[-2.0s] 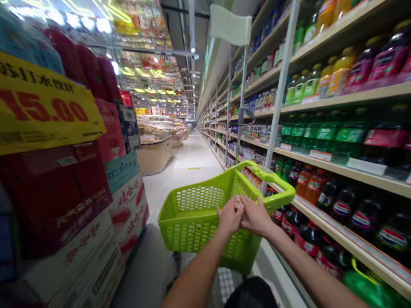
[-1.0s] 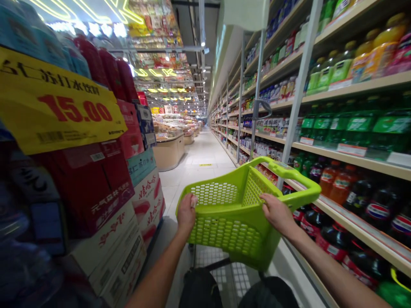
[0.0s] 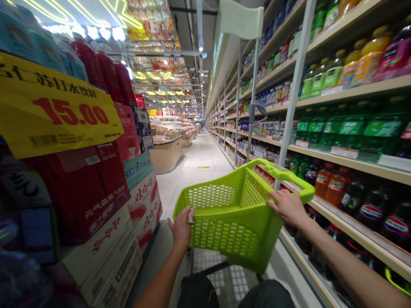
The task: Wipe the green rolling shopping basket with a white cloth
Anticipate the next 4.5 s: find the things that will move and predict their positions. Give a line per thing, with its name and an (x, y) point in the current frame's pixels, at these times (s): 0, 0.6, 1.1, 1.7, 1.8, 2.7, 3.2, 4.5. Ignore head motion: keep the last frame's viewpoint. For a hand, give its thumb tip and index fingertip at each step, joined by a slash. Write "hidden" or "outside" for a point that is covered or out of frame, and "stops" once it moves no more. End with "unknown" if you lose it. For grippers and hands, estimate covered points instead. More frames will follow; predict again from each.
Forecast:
white cloth: (191, 215) (204, 212) (211, 213) (185, 214) (180, 216) (216, 216) (237, 235) (290, 222)
left hand: (192, 215)/(196, 207) (204, 214)/(208, 205) (206, 215)/(212, 205) (187, 217)/(191, 208) (180, 227)/(184, 216) (208, 234)/(217, 225) (233, 240)/(242, 232) (284, 232)/(292, 224)
right hand: (265, 200)/(265, 196) (270, 199)/(267, 195) (267, 202)/(264, 196) (267, 202)/(266, 196) (267, 201)/(266, 196) (265, 201)/(266, 196) (267, 200)/(264, 196) (315, 188)/(305, 179)

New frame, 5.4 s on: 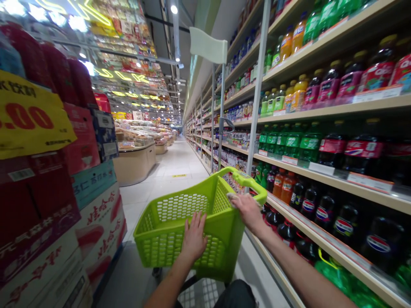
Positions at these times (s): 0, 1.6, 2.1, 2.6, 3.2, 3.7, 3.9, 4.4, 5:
green rolling shopping basket: (196, 226) (203, 220) (204, 218) (205, 213) (206, 209) (210, 210) (212, 207) stops
white cloth: (232, 198) (209, 212) (206, 212) (209, 210) (216, 217) (219, 227) (225, 220) (213, 228) (210, 229)
left hand: (202, 237)/(206, 214) (197, 247)/(196, 222) (188, 250)/(188, 225) (178, 255)/(177, 229) (183, 258)/(184, 231) (190, 254)/(192, 229) (195, 253)/(196, 228) (195, 252)/(198, 229) (212, 233)/(213, 231)
right hand: (238, 205)/(231, 201) (216, 217)/(210, 213) (211, 215)/(206, 211) (210, 218)/(203, 212) (216, 230)/(208, 219) (219, 229)/(215, 220) (224, 229)/(223, 218) (220, 239)/(211, 231) (211, 241)/(211, 228)

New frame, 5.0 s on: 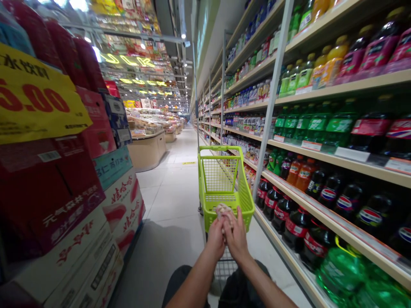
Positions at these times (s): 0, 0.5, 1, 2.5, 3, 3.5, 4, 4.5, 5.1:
white cloth: (224, 212) (253, 202) (244, 206) (222, 214) (234, 230) (255, 221) (240, 211) (212, 218) (242, 217)
left hand: (227, 215)/(228, 214) (215, 224)/(217, 208) (205, 226)/(209, 206) (200, 243)/(204, 220) (218, 247)/(224, 225) (227, 243)/(232, 222) (214, 237)/(218, 216) (197, 239)/(200, 217) (221, 234)/(226, 213)
right hand: (226, 223)/(226, 212) (252, 214)/(246, 202) (241, 217)/(234, 208) (231, 232)/(221, 222) (245, 237)/(233, 227) (265, 235)/(253, 222) (248, 230)/(238, 219) (217, 231)/(209, 224) (251, 230)/(240, 220)

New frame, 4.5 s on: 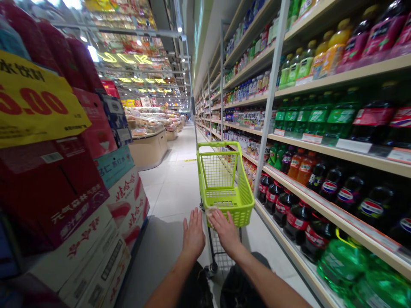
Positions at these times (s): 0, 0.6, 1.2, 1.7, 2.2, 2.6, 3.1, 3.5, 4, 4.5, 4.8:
white cloth: (211, 213) (240, 212) (253, 217) (225, 204) (225, 204) (223, 205) (225, 205) (230, 205) (226, 204) (216, 214) (232, 209)
left hand: (198, 233)/(200, 213) (221, 228)/(225, 208) (227, 229)/(231, 209) (211, 223)/(213, 207) (211, 226)/(215, 208) (211, 227)/(214, 209) (214, 224)/(217, 208) (215, 226)/(218, 209) (210, 224)/(212, 208) (203, 228)/(205, 209) (210, 230)/(213, 210)
right hand: (216, 225)/(209, 219) (250, 224)/(239, 214) (263, 222)/(252, 211) (234, 215)/(224, 209) (234, 217)/(223, 210) (231, 216)/(220, 209) (234, 217)/(223, 211) (238, 217)/(227, 208) (237, 216)/(226, 208) (224, 228)/(214, 222) (241, 226)/(230, 217)

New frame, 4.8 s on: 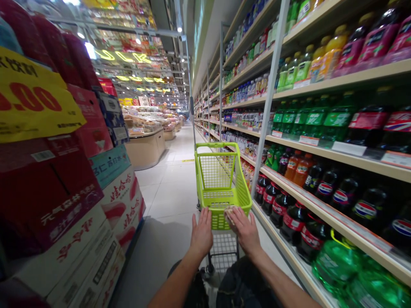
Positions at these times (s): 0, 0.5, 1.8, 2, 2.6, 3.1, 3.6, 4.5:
green rolling shopping basket: (221, 187) (221, 187) (220, 188) (221, 189) (221, 189) (220, 190) (212, 191) (200, 198)
white cloth: (229, 211) (246, 219) (228, 205) (221, 207) (229, 209) (252, 207) (248, 209) (244, 203)
left hand: (207, 233)/(210, 213) (224, 233)/(227, 213) (208, 226)/(210, 209) (207, 226)/(209, 209) (208, 223)/(211, 212) (240, 242)/(238, 219) (219, 212)/(223, 194) (195, 212)/(197, 192)
right hand: (238, 229)/(227, 219) (257, 230)/(244, 219) (232, 218)/(223, 209) (231, 219)/(220, 211) (238, 220)/(227, 210) (262, 215)/(251, 205) (256, 220)/(247, 207) (244, 212)/(236, 200)

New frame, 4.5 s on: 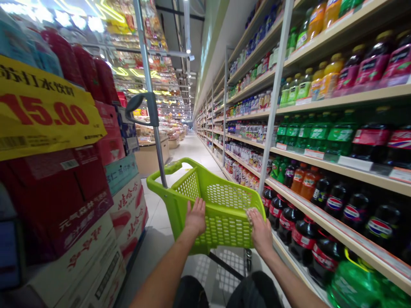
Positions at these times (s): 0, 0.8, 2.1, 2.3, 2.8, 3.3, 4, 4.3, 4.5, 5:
green rolling shopping basket: (207, 207) (206, 215) (204, 218) (206, 220) (205, 217) (205, 216) (203, 216) (204, 217) (205, 216) (206, 213)
white cloth: (251, 214) (219, 208) (210, 212) (206, 215) (245, 213) (244, 212) (261, 214) (234, 212) (261, 215) (264, 217)
left hand: (202, 222)/(204, 201) (184, 224)/(187, 202) (169, 223)/(176, 204) (182, 226)/(188, 207) (194, 228)/(199, 208) (200, 228)/(203, 208) (201, 231)/(204, 209) (200, 231)/(203, 210) (202, 234)/(207, 213) (224, 243)/(228, 220)
right hand: (251, 223)/(243, 211) (222, 218)/(213, 207) (213, 218)/(207, 208) (213, 222)/(206, 211) (249, 226)/(241, 215) (254, 225)/(244, 213) (261, 221)/(253, 210) (244, 223)/(233, 213) (265, 226)/(254, 213) (274, 236)/(261, 222)

